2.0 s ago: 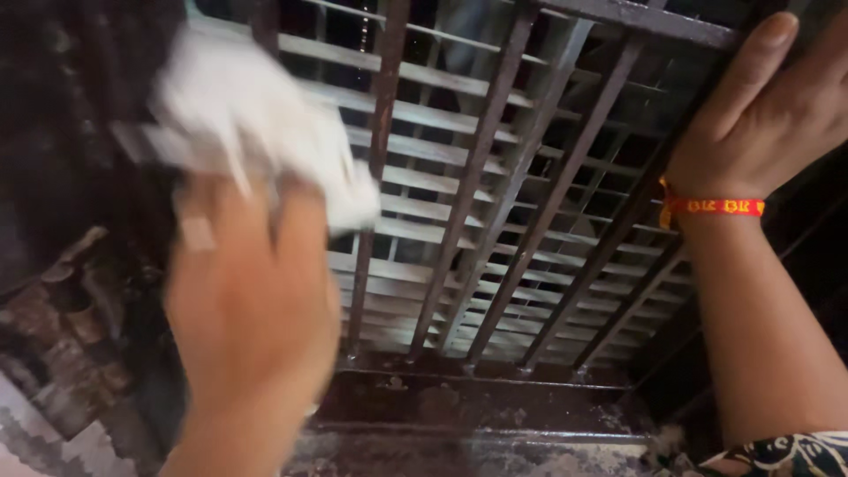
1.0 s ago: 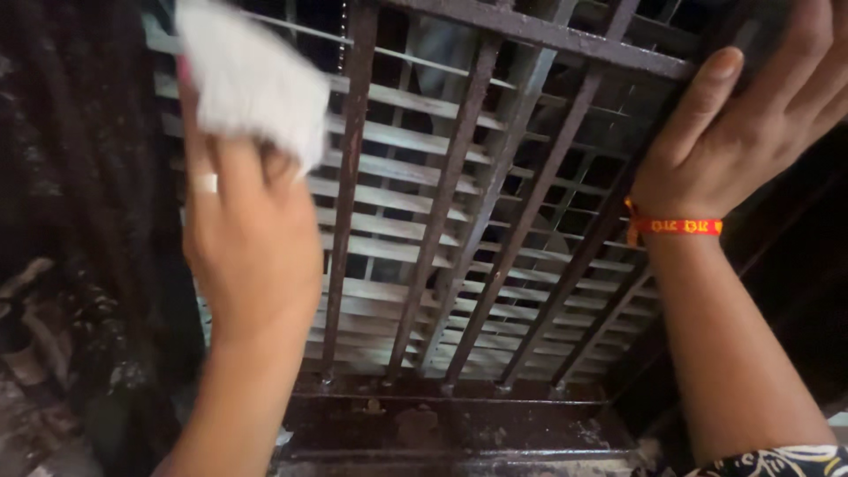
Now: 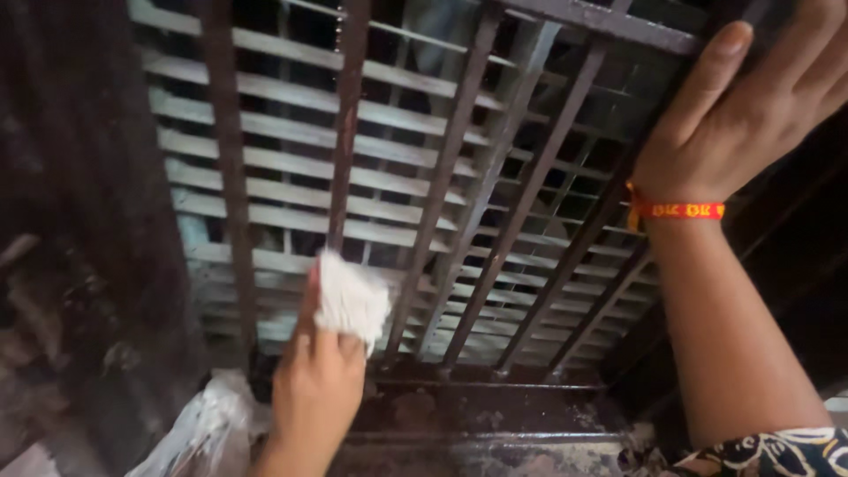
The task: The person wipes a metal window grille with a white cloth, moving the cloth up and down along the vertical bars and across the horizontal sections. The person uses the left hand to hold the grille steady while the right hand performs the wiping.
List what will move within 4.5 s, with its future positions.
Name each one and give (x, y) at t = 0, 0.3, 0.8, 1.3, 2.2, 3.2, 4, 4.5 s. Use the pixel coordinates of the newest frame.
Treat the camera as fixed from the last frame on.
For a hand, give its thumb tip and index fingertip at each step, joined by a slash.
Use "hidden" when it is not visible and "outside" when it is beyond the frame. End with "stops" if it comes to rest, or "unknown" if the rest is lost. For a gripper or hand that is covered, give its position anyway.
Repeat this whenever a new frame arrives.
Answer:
white cloth: (352, 299) (354, 228) (314, 319) (462, 123) (441, 217) (529, 142) (529, 198) (632, 101)
left hand: (353, 326)/(329, 285) (351, 271)/(344, 215) (323, 329)/(310, 313) (475, 170)/(471, 128) (446, 248)/(436, 201) (477, 24)/outside (457, 43)/outside (452, 48)/outside
right hand: (736, 51)/outside (735, 54)/outside (741, 55)/(738, 13) (750, 57)/(742, 21) (739, 71)/(718, 58) (538, 218)/(528, 145) (495, 250)/(495, 210) (587, 176)/(682, 99)

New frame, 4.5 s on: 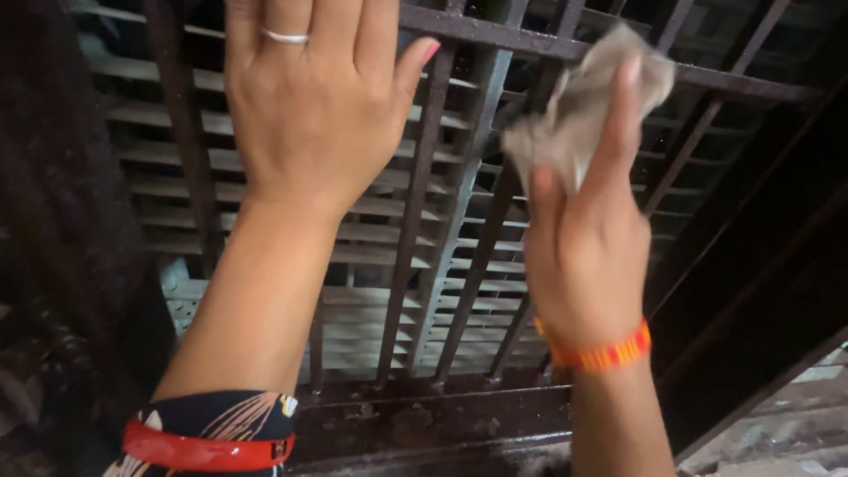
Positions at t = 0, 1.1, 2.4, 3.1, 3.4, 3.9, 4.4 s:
white cloth: (586, 109) (506, 332) (628, 264) (616, 237) (577, 312) (554, 326) (604, 132)
right hand: (551, 182)/(630, 104) (506, 385)/(505, 338) (574, 310)/(626, 276) (594, 264)/(607, 256) (576, 319)/(594, 298) (557, 316)/(575, 297) (584, 199)/(651, 114)

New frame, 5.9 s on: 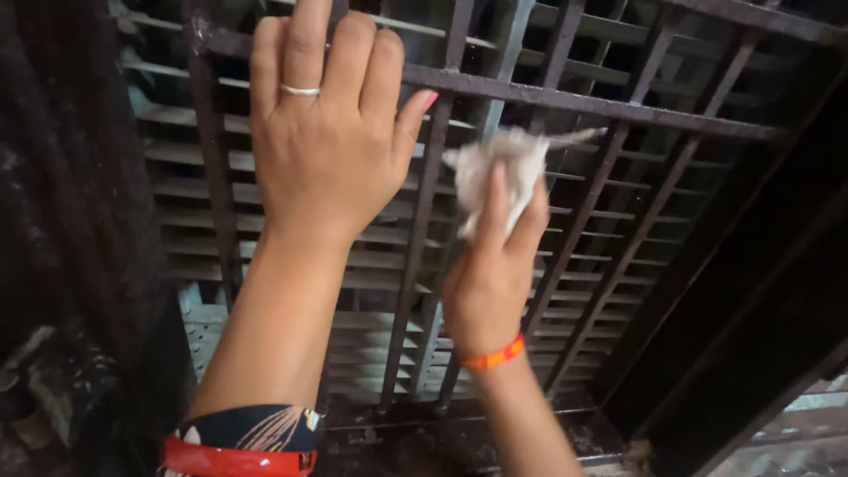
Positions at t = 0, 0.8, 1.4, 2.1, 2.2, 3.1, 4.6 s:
white cloth: (498, 170) (460, 316) (469, 288) (394, 329) (385, 352) (561, 182) (679, 121)
left hand: (417, 105)/(379, 48) (415, 103)/(378, 40) (414, 102)/(380, 46) (409, 88)/(381, 47) (407, 86)/(378, 48) (400, 78)/(382, 38) (389, 83)/(385, 52)
right hand: (494, 228)/(508, 152) (471, 389)/(458, 321) (464, 345)/(483, 283) (380, 364)/(379, 330) (381, 399)/(378, 362) (509, 266)/(503, 242) (610, 222)/(633, 175)

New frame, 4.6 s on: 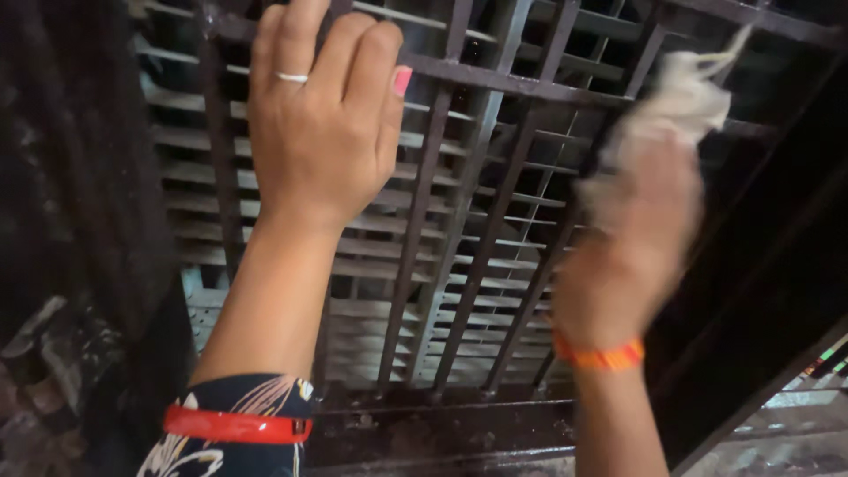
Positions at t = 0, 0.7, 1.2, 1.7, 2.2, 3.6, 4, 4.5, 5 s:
white cloth: (669, 117) (694, 159) (540, 327) (578, 202) (544, 129) (676, 144) (524, 356) (605, 270) (599, 289)
right hand: (603, 212)/(624, 168) (622, 245)/(617, 192) (513, 375)/(503, 330) (535, 272)/(520, 238) (520, 237)/(518, 166) (645, 222)/(630, 186) (560, 383)/(550, 341) (573, 328)/(568, 277) (562, 374)/(563, 310)

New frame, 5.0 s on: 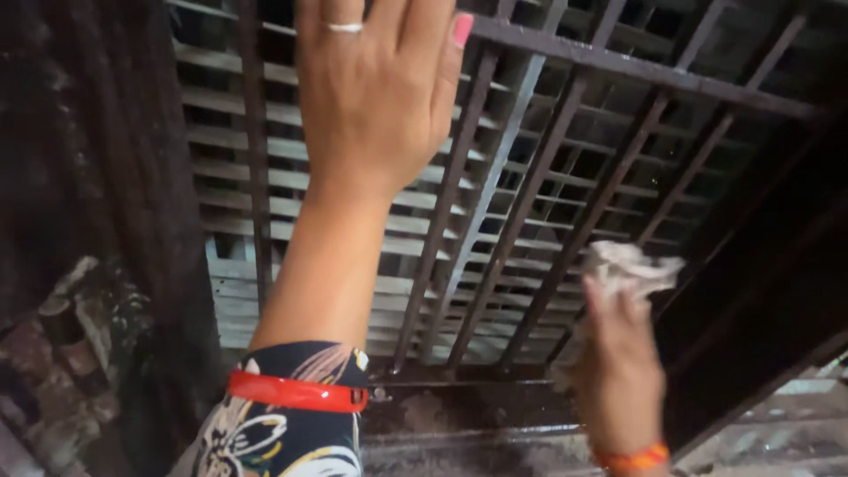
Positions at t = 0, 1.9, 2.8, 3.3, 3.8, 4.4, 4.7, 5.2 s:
white cloth: (628, 270) (466, 332) (475, 186) (469, 284) outside (422, 263) (450, 177) (479, 155)
right hand: (584, 355)/(591, 291) (477, 358)/(458, 318) (465, 209)/(522, 130) (450, 296)/(506, 227) (692, 46)/outside (681, 33)/outside (691, 37)/outside (689, 39)/outside

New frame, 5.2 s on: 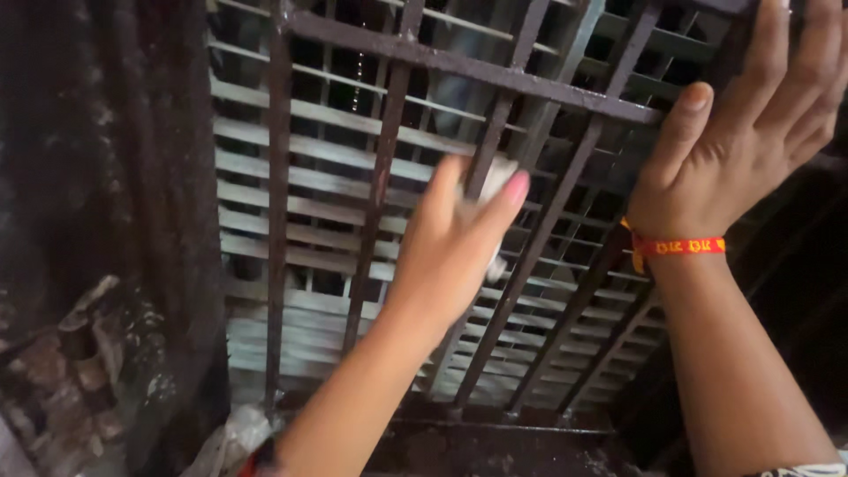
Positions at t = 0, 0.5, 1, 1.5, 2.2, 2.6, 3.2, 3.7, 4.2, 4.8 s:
white cloth: (490, 192) (423, 365) (416, 355) (470, 227) (478, 205) (464, 233) (410, 311) (407, 343) (347, 174) (392, 107)
left hand: (504, 208)/(483, 198) (466, 300)/(458, 307) (454, 317)/(450, 320) (483, 245)/(450, 200) (467, 268)/(481, 212) (437, 327)/(467, 278) (412, 365)/(429, 305) (421, 382)/(419, 340) (393, 219)/(355, 174) (412, 162)/(364, 124)
right hand: (698, 93)/(773, 2) (693, 92)/(760, 2) (694, 92)/(767, 9) (698, 95)/(768, 19) (697, 97)/(761, 35) (699, 98)/(759, 36) (699, 98)/(758, 20) (693, 97)/(751, 28) (700, 100)/(763, 30) (702, 96)/(769, 20)

